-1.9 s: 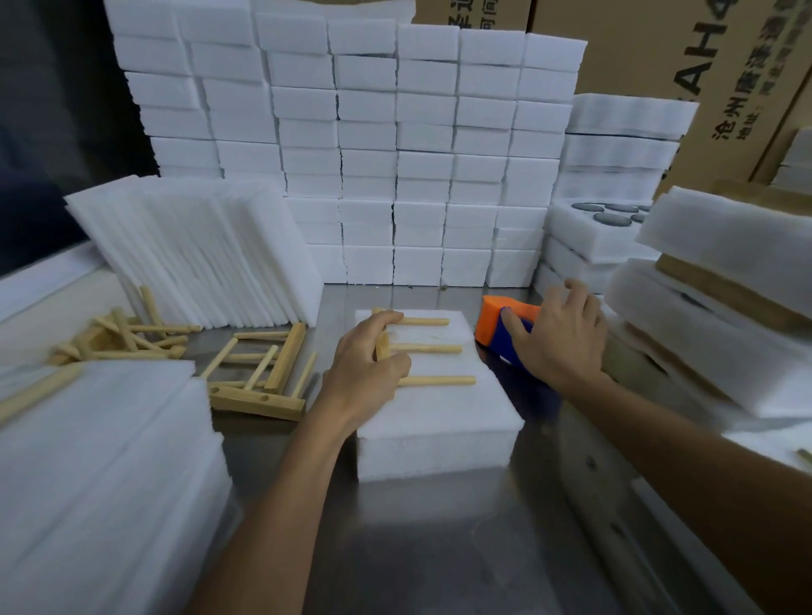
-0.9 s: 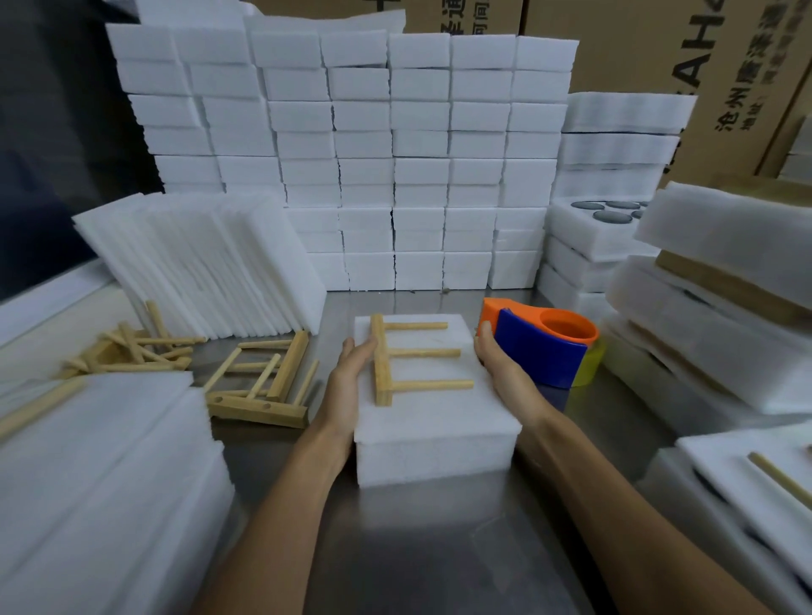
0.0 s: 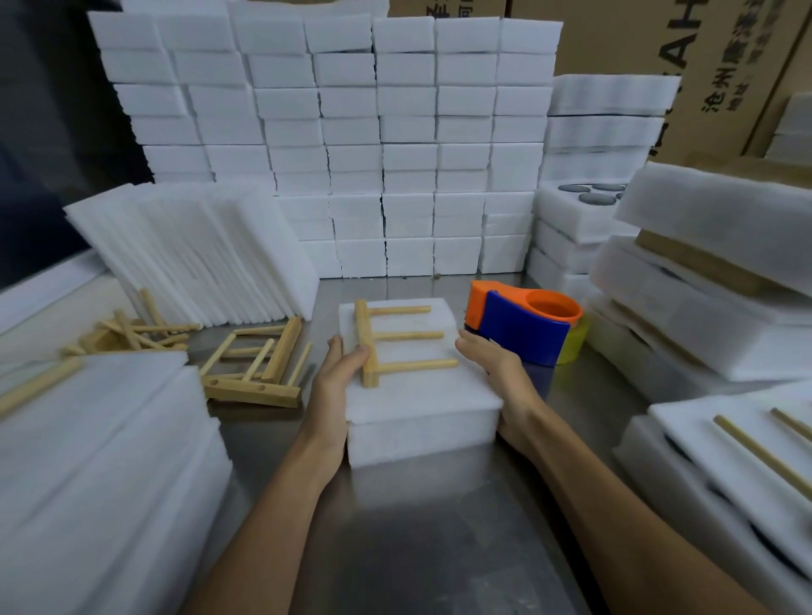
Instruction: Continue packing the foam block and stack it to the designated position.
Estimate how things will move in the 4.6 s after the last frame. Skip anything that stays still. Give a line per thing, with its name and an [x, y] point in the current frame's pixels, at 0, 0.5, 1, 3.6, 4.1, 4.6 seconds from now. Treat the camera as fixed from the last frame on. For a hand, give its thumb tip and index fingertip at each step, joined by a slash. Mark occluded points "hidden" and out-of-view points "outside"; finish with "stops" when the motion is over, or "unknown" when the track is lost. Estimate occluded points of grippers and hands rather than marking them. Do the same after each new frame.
white foam package with taped wooden rack: [411, 378] [425, 363] [437, 358] hidden outside outside
left hand: [372, 348]/[346, 328] [392, 340]/[356, 303] [359, 340]/[357, 338] unknown
right hand: [449, 343]/[458, 324] [469, 348]/[467, 328] [490, 362]/[481, 346] [531, 366]/[487, 367] [530, 366]/[491, 367] [546, 355]/[502, 357]

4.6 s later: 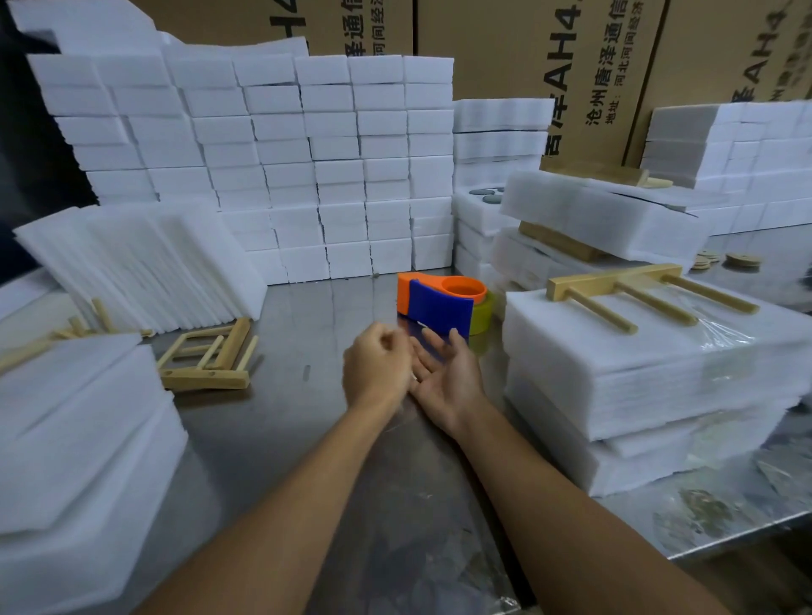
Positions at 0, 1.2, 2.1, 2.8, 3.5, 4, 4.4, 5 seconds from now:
white foam block holding six glass cups: [483, 211] [483, 211] [478, 209] [417, 205] [321, 263] [309, 294] [329, 309] [330, 341]
left hand: [396, 331]/[405, 346] [350, 336]/[351, 345] [353, 325]/[354, 344] [345, 330]/[350, 343] [289, 329]/[300, 313] [296, 325]/[297, 304] [296, 322]/[309, 317] [290, 332]/[300, 323]
right hand: [449, 323]/[418, 329] [424, 220]/[447, 200] [467, 224]/[481, 208] [399, 234]/[408, 222] [360, 333]/[356, 312] [356, 337]/[349, 300] [386, 317]/[375, 301] [375, 329]/[383, 318]

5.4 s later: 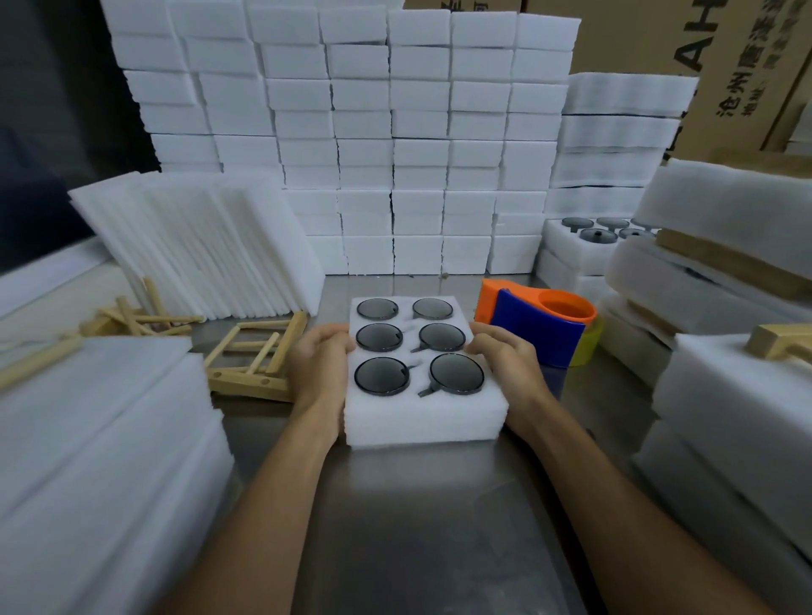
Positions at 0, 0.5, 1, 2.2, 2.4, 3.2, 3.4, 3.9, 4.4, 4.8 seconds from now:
white foam block holding six glass cups: [419, 368] [424, 404] stops
thin white foam sheet: hidden hidden [274, 246] [408, 305] [417, 320] [417, 343] [417, 345] [419, 343] [420, 348] [420, 349]
left hand: [351, 348]/[357, 327] [347, 335]/[352, 325] [339, 328]/[345, 337] [349, 330]/[359, 324] [352, 318]/[364, 318] [361, 331]/[368, 312] [361, 335]/[365, 311] [363, 342]/[357, 309] [364, 350]/[361, 306] [364, 352]/[370, 311]
right hand: [465, 352]/[454, 329] [329, 266]/[335, 242] [268, 271]/[289, 248] [460, 296]/[456, 296] [463, 308]/[463, 301] [451, 324]/[451, 311] [450, 326]/[450, 305] [455, 328]/[456, 312] [452, 330]/[460, 311] [436, 316]/[431, 294]

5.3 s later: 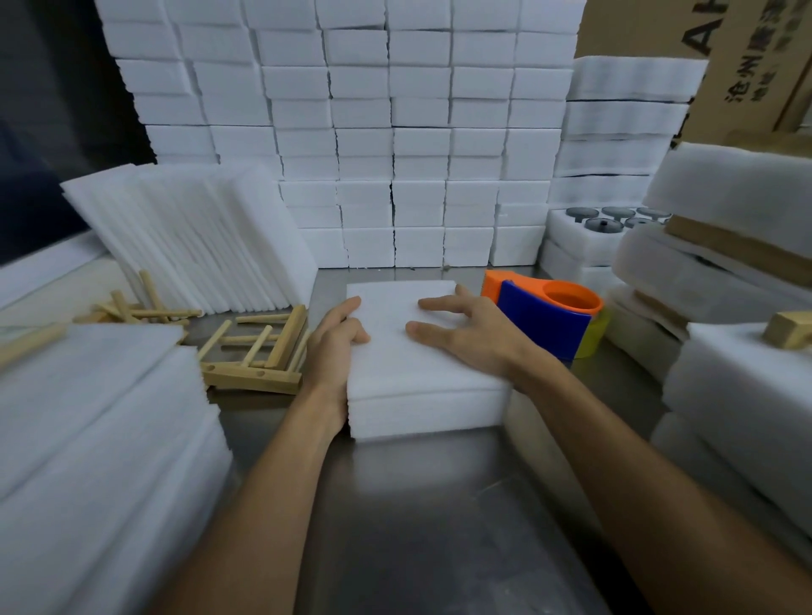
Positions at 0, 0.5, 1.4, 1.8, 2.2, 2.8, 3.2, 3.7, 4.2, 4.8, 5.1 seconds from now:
wooden rack with three pegs: [251, 361] [251, 361] [250, 349] [278, 301] [366, 264] [422, 272] [416, 298] [409, 315] stops
left hand: [367, 337]/[369, 299] [305, 343]/[299, 326] [272, 352]/[260, 348] [299, 275]/[299, 285] [391, 255]/[393, 260] [432, 314]/[434, 314] [443, 292]/[426, 267] [396, 317]/[385, 272] [388, 308]/[389, 277] [386, 312]/[391, 280] [385, 316]/[390, 284]
right hand: [405, 324]/[414, 299] [404, 323]/[411, 298] [404, 322]/[411, 299] [406, 324]/[412, 301] [409, 321]/[412, 313] [438, 279]/[444, 317] [433, 292]/[454, 334] [420, 331]/[437, 332] [417, 346]/[419, 307] [417, 340]/[420, 305] [452, 281]/[463, 277]

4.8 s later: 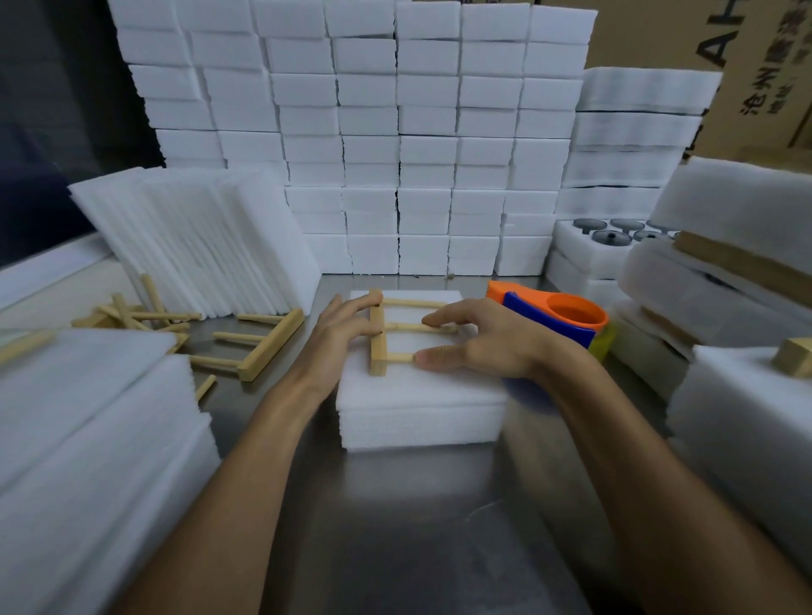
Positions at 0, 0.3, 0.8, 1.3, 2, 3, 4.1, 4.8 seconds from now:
orange and blue tape dispenser: [553, 325] [553, 325] [537, 320] [442, 243] [443, 253] [408, 253] [529, 245] [512, 265]
left hand: [384, 322]/[391, 289] [383, 326]/[389, 293] [379, 324]/[388, 293] [370, 244]/[343, 202] [382, 219]/[396, 239] [326, 219]/[341, 225] [308, 243]/[318, 242] [283, 263]/[293, 259]
right hand: [415, 352]/[420, 315] [452, 292]/[465, 288] [525, 333]/[547, 331] [451, 264]/[471, 257] [419, 242]/[467, 272] [387, 255]/[442, 273] [496, 235]/[512, 239] [479, 271]/[497, 261]

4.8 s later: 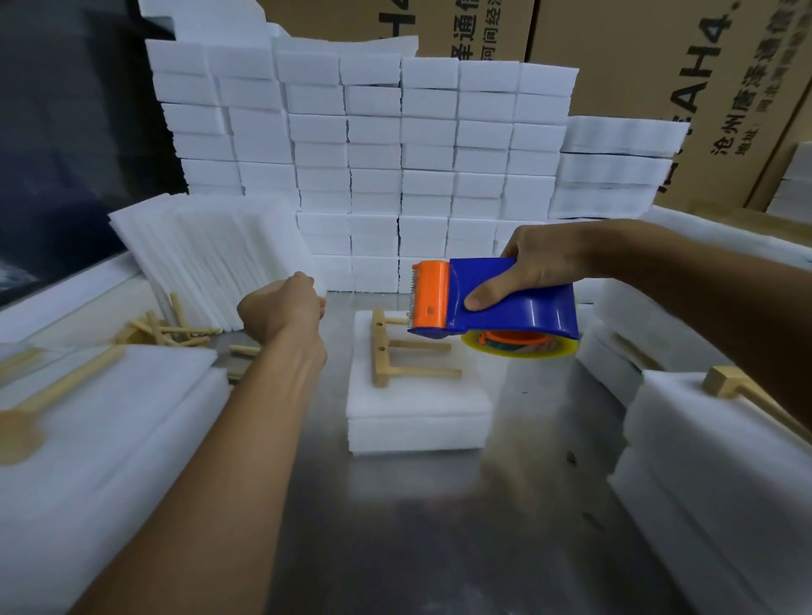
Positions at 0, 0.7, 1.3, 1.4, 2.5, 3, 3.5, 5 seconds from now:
orange and blue tape dispenser: [495, 304] [478, 310] [472, 309] [470, 311] [472, 321] stops
left hand: [302, 290]/[310, 287] [305, 337]/[295, 339] [305, 335]/[297, 339] [305, 334]/[296, 338] [331, 370]/[336, 380] [353, 365]/[330, 352] [353, 369]/[362, 388] [407, 355]/[393, 298]
right hand: [469, 306]/[486, 292] [445, 285]/[472, 289] [432, 298]/[463, 290] [433, 299]/[462, 292] [431, 309]/[463, 300] [428, 313]/[462, 302] [430, 310]/[464, 303] [437, 310]/[464, 305]

